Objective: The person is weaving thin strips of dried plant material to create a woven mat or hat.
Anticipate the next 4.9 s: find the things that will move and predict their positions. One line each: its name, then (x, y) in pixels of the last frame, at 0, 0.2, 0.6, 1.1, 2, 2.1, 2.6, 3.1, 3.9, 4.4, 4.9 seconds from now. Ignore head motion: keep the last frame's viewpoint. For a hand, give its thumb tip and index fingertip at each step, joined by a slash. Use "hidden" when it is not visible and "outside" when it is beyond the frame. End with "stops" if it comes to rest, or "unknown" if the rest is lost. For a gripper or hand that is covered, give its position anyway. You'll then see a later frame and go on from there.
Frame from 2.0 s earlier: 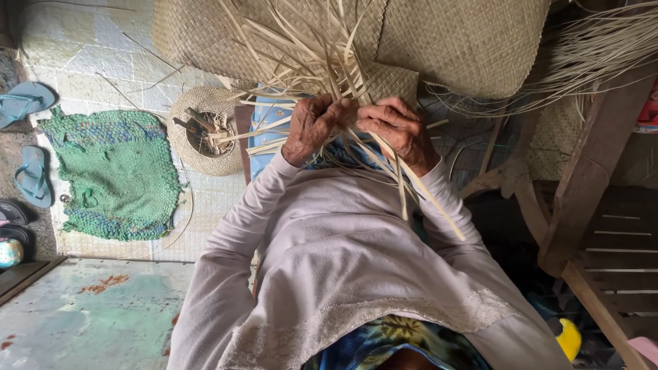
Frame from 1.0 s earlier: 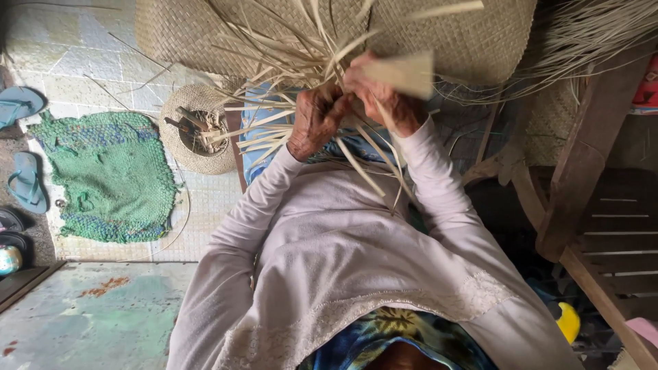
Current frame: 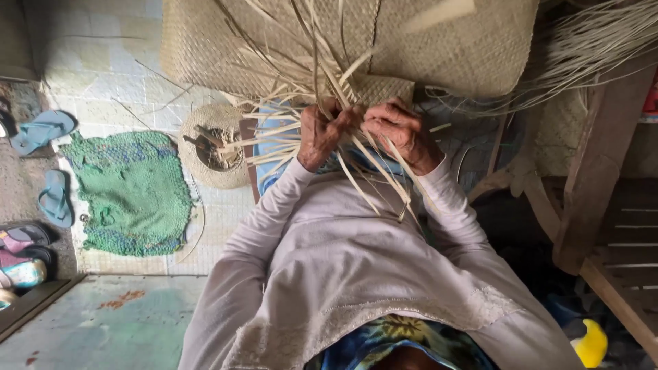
partly woven straw piece with loose strips: (358, 95) (358, 97) (360, 94) (354, 93) (359, 96) (356, 94) (339, 104) (334, 99) (335, 102) (332, 101) (332, 106)
left hand: (356, 107)/(346, 123) (352, 105)/(340, 108) (355, 107)/(344, 97) (352, 104)/(331, 105) (352, 113)/(346, 114) (347, 114)/(352, 110) (327, 114)/(324, 117) (319, 122)/(318, 130) (326, 123)/(322, 128) (328, 125)/(327, 125) (329, 127)/(329, 125)
right hand: (364, 126)/(363, 128) (363, 134)/(360, 133) (366, 133)/(359, 138) (367, 119)/(361, 116) (485, 133)/(451, 64) (389, 104)/(377, 74) (349, 111)/(345, 88) (341, 120)/(330, 112) (331, 131)/(330, 133) (325, 112)/(327, 116) (335, 111)/(353, 106)

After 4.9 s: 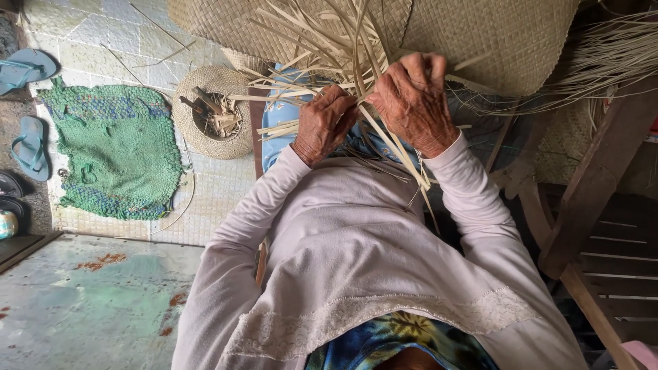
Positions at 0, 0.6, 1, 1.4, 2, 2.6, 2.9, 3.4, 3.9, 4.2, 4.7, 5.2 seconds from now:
partly woven straw piece with loose strips: (364, 84) (359, 87) (360, 85) (363, 74) (379, 84) (378, 91) (375, 82) (374, 87) (382, 92) (384, 94) (378, 89) (373, 90)
left hand: (357, 106)/(356, 105) (355, 102)/(337, 115) (357, 101)/(348, 110) (351, 101)/(350, 106) (352, 97)/(355, 101) (368, 96)/(361, 99) (367, 96)/(357, 111) (370, 98)/(358, 110) (374, 100)/(358, 110) (375, 103)/(373, 103) (374, 100)/(362, 109) (375, 99)/(359, 113)
right hand: (367, 90)/(389, 87) (360, 88)/(369, 78) (370, 83)/(365, 77) (356, 92)/(354, 96) (367, 119)/(366, 120) (391, 94)/(383, 79) (376, 92)/(373, 96) (367, 80)/(379, 79) (387, 74)/(389, 70) (388, 75)/(395, 80) (372, 98)/(379, 76) (367, 88)/(373, 82)

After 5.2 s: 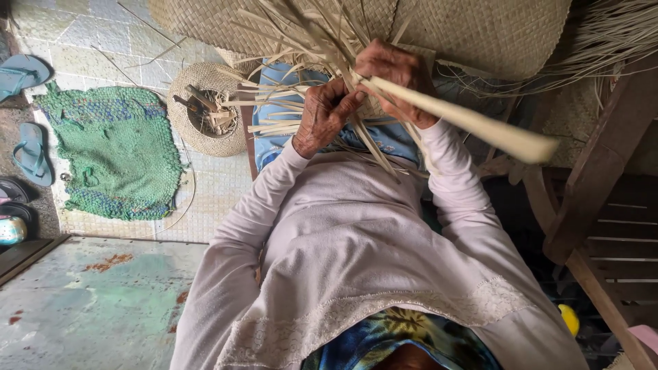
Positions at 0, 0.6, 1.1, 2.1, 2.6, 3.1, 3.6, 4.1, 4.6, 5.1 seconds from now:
partly woven straw piece with loose strips: (360, 84) (374, 76) (369, 73) (374, 85) (372, 85) (379, 81) (385, 77) (374, 82) (374, 85) (377, 91)
left hand: (363, 93)/(348, 108) (365, 86)/(358, 100) (367, 83)/(360, 99) (373, 92)/(360, 103) (371, 85)/(364, 103) (366, 81)/(361, 96) (376, 87)/(364, 76) (379, 95)/(353, 97) (374, 99)/(355, 101) (369, 102)/(357, 107)
right hand: (353, 83)/(358, 76) (372, 118)/(365, 123) (375, 87)/(374, 91) (372, 92)/(376, 66) (371, 88)/(373, 85) (389, 105)/(386, 102) (381, 119)/(383, 115) (375, 97)/(370, 77) (375, 104)/(383, 93) (404, 114)/(408, 113)

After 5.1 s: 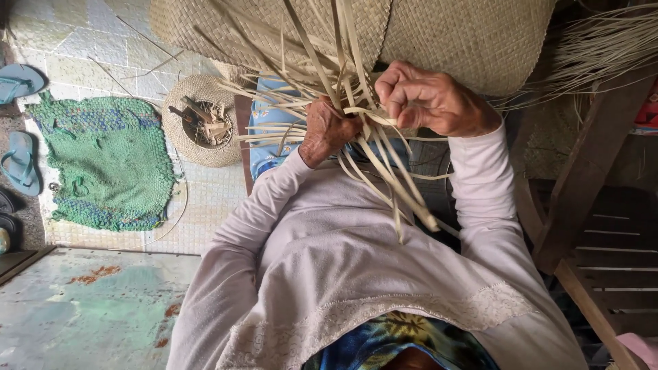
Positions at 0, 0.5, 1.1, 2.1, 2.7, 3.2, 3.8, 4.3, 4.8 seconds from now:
partly woven straw piece with loose strips: (368, 103) (370, 100) (351, 94) (350, 92) (349, 88) (341, 92) (344, 104) (343, 105) (338, 96)
left hand: (361, 113)/(349, 118) (363, 107)/(349, 120) (342, 92)/(336, 115) (320, 113)/(325, 110) (329, 120)/(328, 118) (322, 117)/(328, 117) (332, 116)/(331, 122) (332, 114)/(325, 117) (333, 116)/(323, 125)
right hand: (393, 123)/(397, 122) (517, 168)/(522, 143) (354, 113)/(347, 89) (331, 126)/(329, 125) (332, 116)/(317, 121) (331, 97)/(333, 96) (368, 84)/(371, 100) (347, 103)/(357, 101) (333, 108)/(331, 98)

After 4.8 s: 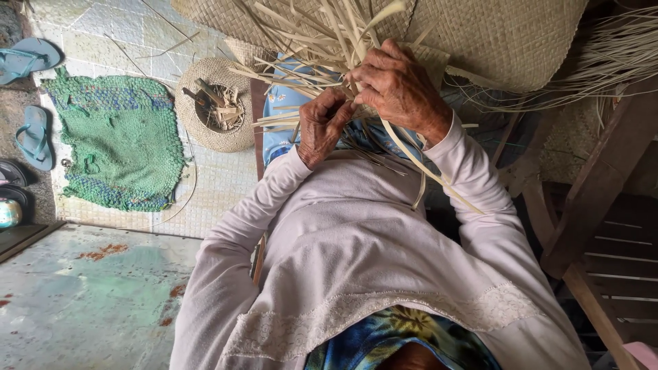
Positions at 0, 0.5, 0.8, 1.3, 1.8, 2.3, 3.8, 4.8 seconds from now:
partly woven straw piece with loose strips: (362, 82) (365, 74) (382, 82) (377, 77) (377, 73) (373, 70) (375, 75) (381, 69)
left hand: (355, 102)/(344, 112) (356, 102)/(345, 111) (357, 100)/(360, 104) (361, 89)/(358, 94) (365, 91)/(358, 97) (364, 94)/(357, 104) (362, 94)/(358, 103) (379, 78)/(371, 103)
right hand: (356, 94)/(355, 84) (349, 90)/(352, 99) (368, 120)/(369, 123) (385, 102)/(375, 93) (371, 92)/(374, 97) (381, 66)/(366, 80) (373, 79)/(371, 85) (385, 83)/(381, 78)

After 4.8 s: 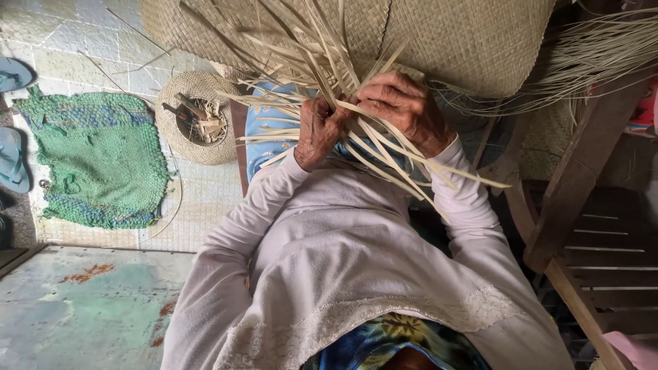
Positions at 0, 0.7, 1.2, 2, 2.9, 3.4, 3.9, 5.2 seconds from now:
partly woven straw piece with loose strips: (355, 90) (367, 97) (365, 98) (360, 99) (354, 110) (344, 104) (342, 105) (332, 108)
left hand: (355, 97)/(349, 121) (362, 103)/(355, 114) (374, 113)/(367, 122) (362, 106)/(341, 110) (356, 87)/(353, 110) (342, 122)/(340, 121) (334, 121)/(328, 130) (328, 122)/(316, 116)
right hand: (358, 106)/(354, 101) (369, 92)/(369, 91) (365, 108)/(372, 103) (360, 110)/(358, 95) (357, 129)/(356, 96) (352, 124)/(351, 94) (356, 114)/(347, 104) (341, 119)/(324, 104)

